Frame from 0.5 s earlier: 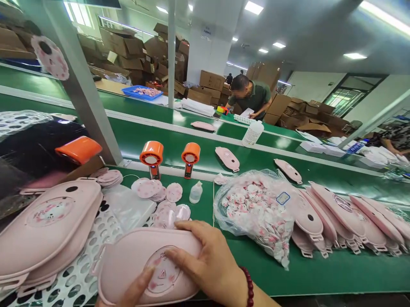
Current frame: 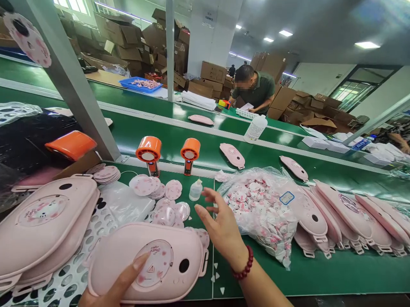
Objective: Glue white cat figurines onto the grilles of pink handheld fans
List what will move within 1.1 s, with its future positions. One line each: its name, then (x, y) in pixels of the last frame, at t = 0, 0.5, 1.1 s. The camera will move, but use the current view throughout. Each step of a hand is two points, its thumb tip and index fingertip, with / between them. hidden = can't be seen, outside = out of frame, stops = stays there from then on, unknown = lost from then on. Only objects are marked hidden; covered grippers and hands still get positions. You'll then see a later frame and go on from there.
small translucent glue bottle: (195, 190) (199, 193) (201, 246)
pink oval plastic shell with round decal: (143, 258) (142, 250) (133, 255)
right hand: (197, 207)/(201, 193) (199, 203)/(198, 191) (201, 250)/(196, 239)

